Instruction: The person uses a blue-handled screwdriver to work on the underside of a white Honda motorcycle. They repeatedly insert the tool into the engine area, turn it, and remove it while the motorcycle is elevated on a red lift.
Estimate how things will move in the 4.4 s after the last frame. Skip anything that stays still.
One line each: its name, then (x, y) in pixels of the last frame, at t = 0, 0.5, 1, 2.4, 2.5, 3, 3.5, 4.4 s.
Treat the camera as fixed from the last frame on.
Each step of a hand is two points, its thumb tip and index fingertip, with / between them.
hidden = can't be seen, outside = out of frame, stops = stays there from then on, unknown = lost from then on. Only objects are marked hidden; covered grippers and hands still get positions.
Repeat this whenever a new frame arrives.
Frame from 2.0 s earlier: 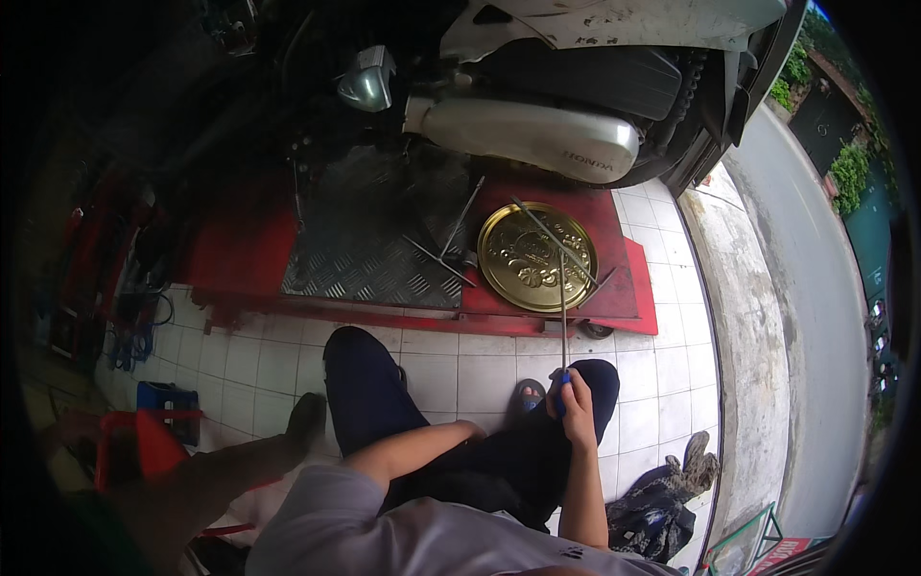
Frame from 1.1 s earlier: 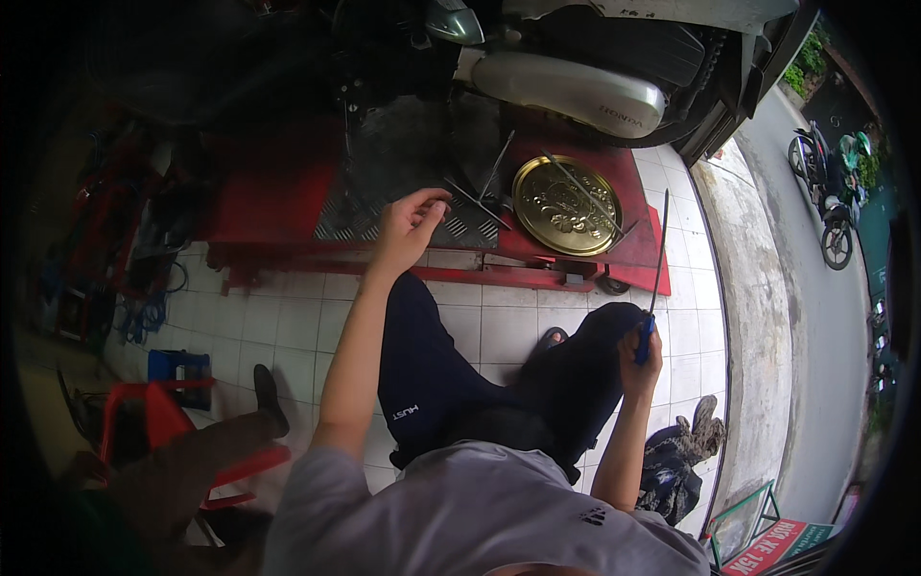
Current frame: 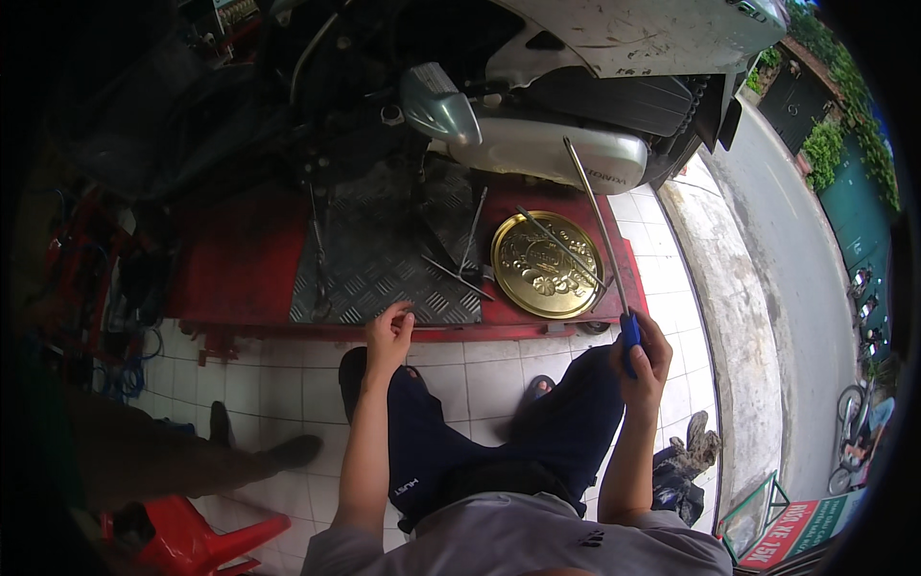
blue-handled screwdriver: (616, 274) (626, 287) (596, 325) (581, 322) (594, 322) (708, 275) (654, 262) (644, 178)
left hand: (409, 315)/(409, 305) (503, 270)/(500, 224) (564, 85)/(514, 46) (585, 158)/(553, 82) (582, 240)/(578, 204) (634, 177)/(637, 116) (641, 290)/(645, 279) (657, 194)/(664, 228)
right hand: (638, 347)/(631, 309) (639, 350)/(629, 323) (613, 374)/(605, 356) (607, 375)/(597, 351) (617, 378)/(606, 350) (707, 344)/(701, 310) (664, 335)/(666, 304) (671, 272)/(687, 254)

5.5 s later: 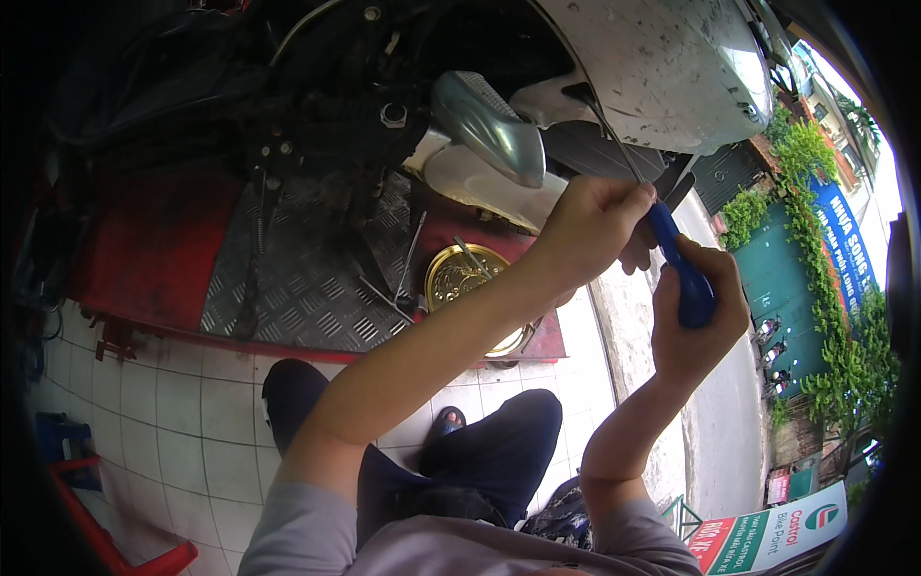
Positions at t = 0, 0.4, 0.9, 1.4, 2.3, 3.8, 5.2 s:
blue-handled screwdriver: (648, 194) (650, 189) (679, 218) (670, 192) (671, 191) (672, 215) (652, 187)
metal T-handle socket wrench: (478, 262) (478, 262) (478, 262) (478, 262) (478, 262) (541, 311) (543, 339)
left hand: (650, 187)/(659, 224) (653, 168)/(660, 208) (665, 170)/(672, 202) (652, 180)/(678, 191) (692, 190)/(698, 199) (656, 181)/(669, 195) (497, 70)/(497, 98)
right hand: (675, 269)/(685, 243) (672, 244)/(676, 221) (678, 229)/(697, 206) (673, 252)/(699, 242) (693, 245)/(729, 238) (548, 327)/(548, 322) (668, 237)/(681, 233)

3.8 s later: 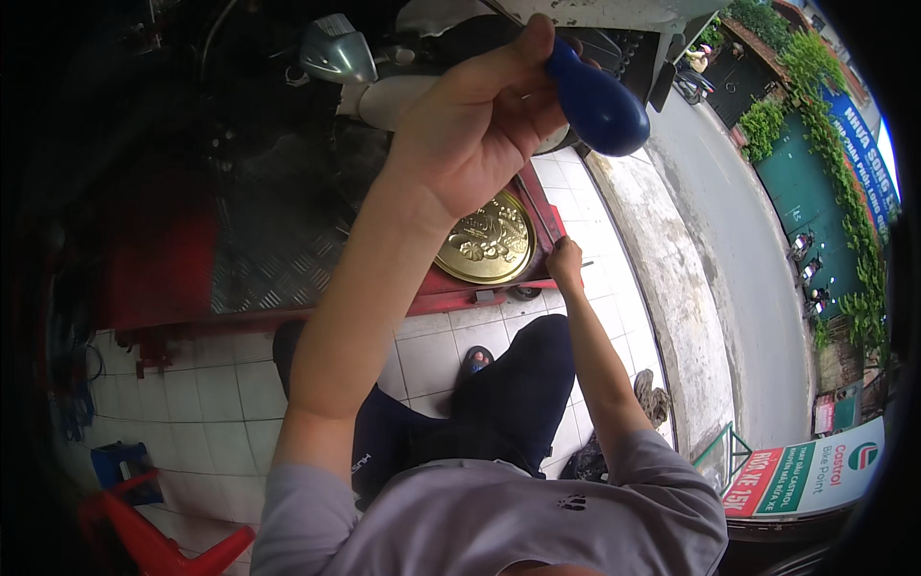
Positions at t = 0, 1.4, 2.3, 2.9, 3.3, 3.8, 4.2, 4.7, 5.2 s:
blue-handled screwdriver: (561, 60) (507, 34) (546, 29) (523, 17) (538, 27) (544, 23) (541, 33) (550, 29) (539, 34)
metal T-handle socket wrench: (547, 233) (455, 235) stops
left hand: (515, 28)/(552, 42) (349, 4)/(353, 26) outside/(568, 38) (314, 15)/(344, 20) (325, 12)/(348, 26) (326, 12)/(351, 26) (320, 14)/(351, 26) stops
right hand: (556, 250)/(556, 245) (553, 81)/(557, 68) (581, 81)/(627, 50) (584, 92)/(617, 45) (597, 78)/(623, 62) (599, 73)/(631, 58) (593, 80)/(633, 46) (606, 88)/(631, 66) (580, 75)/(652, 58)

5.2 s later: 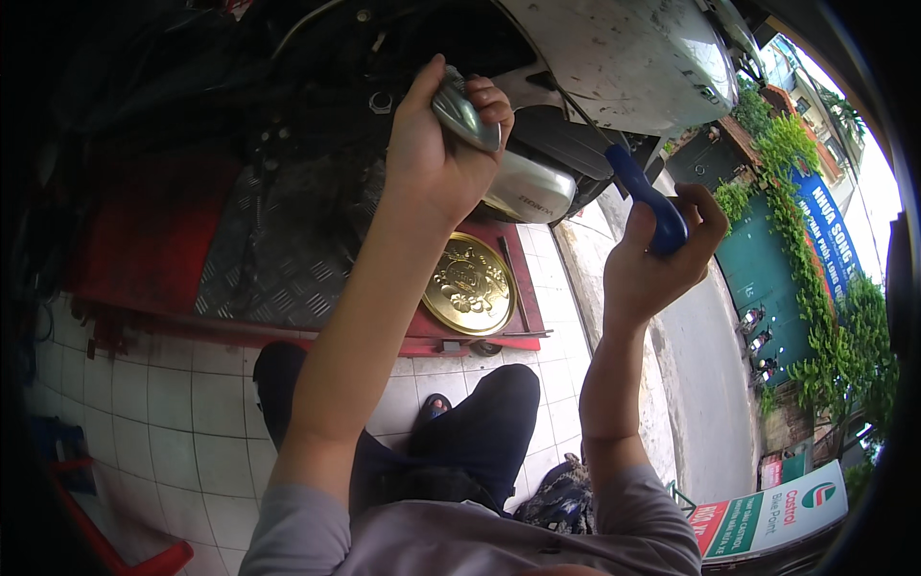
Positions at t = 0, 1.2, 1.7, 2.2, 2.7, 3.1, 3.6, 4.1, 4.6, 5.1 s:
left hand: (438, 58)/(459, 80) (636, 166)/(649, 186) (623, 156)/(643, 172) (632, 167)/(640, 168) (634, 172)/(636, 178) (633, 157)/(647, 158) (625, 148)/(641, 157) (626, 149)/(637, 156) (625, 161)/(634, 160) (620, 163)/(631, 163)
right hand: (634, 187)/(682, 186) (634, 207)/(665, 192) (638, 219)/(674, 191) (621, 226)/(663, 204) (630, 229)/(664, 210) (647, 223)/(690, 198) (633, 226)/(680, 191) (624, 226)/(655, 202) (623, 226)/(672, 198) (620, 223)/(666, 192)

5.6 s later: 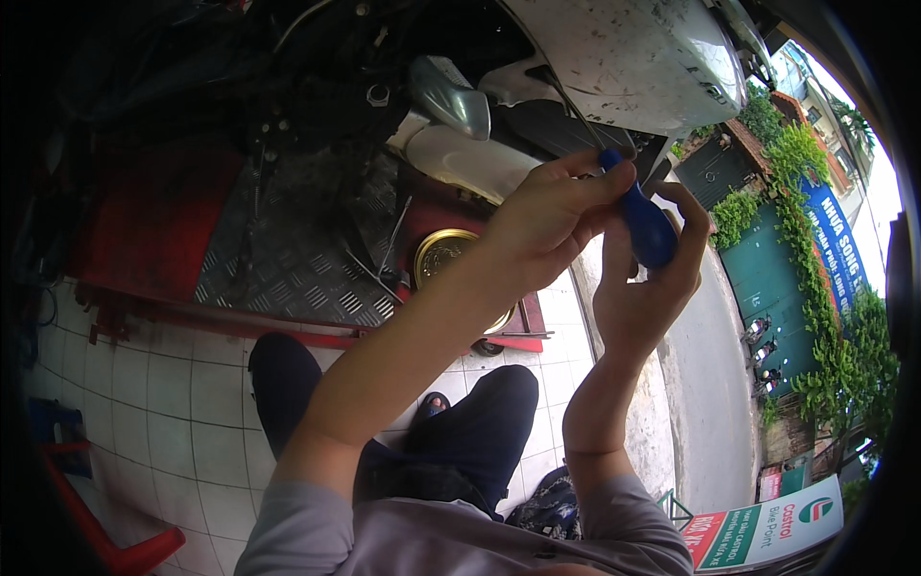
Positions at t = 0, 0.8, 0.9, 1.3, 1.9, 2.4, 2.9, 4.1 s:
blue-handled screwdriver: (607, 157) (611, 156) (612, 159) (612, 160) (613, 159) (625, 176) (608, 175) (607, 186)
left hand: (623, 166)/(634, 162) (625, 171)/(636, 164) (623, 165)/(635, 162) (624, 166)/(636, 164) (629, 165)/(637, 168) (631, 170)/(642, 176) (613, 184)/(628, 178) (613, 200)/(625, 191)
right hand: (617, 211)/(647, 196) (627, 208)/(665, 189) (630, 211)/(665, 192) (630, 213)/(650, 199) (628, 210)/(662, 198) (637, 209)/(667, 198) (627, 221)/(650, 205) (634, 235)/(641, 227)

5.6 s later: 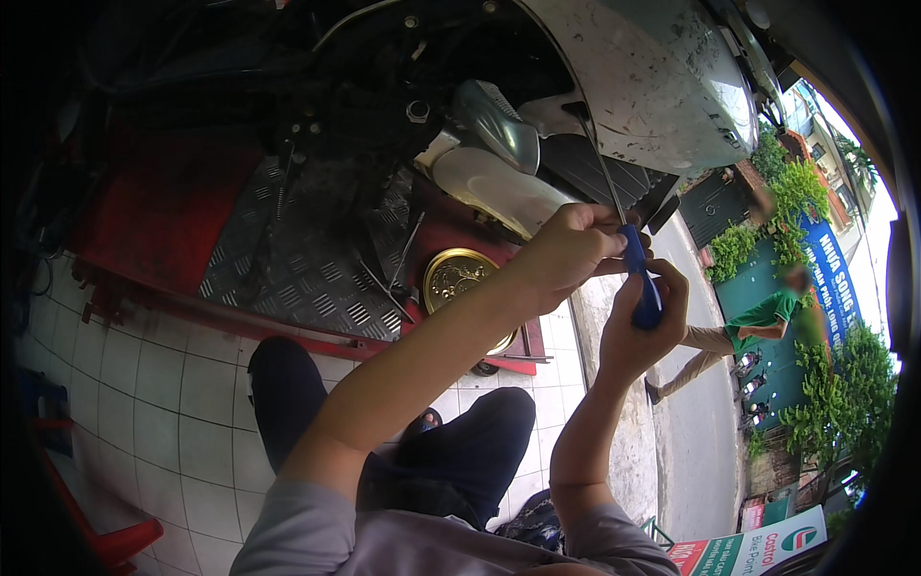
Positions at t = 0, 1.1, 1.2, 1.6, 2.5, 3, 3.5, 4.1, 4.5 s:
blue-handled screwdriver: (626, 225) (633, 217) (634, 219) (634, 223) (634, 217) (631, 226) (632, 242) (637, 279) (612, 302)
left hand: (627, 240)/(641, 231) (638, 207)/(650, 210) (635, 204)/(648, 208) (640, 210)/(650, 214) (638, 205)/(649, 211) (638, 213)/(645, 219) (646, 242)/(650, 244) (653, 286)/(653, 280) (626, 313)/(627, 308)
right hand: (637, 273)/(648, 262) (633, 261)/(668, 233) (639, 254)/(670, 230) (640, 251)/(666, 238) (638, 263)/(670, 256) (644, 263)/(662, 264) (646, 295)/(659, 292) (647, 339)/(662, 334) (624, 362)/(639, 355)

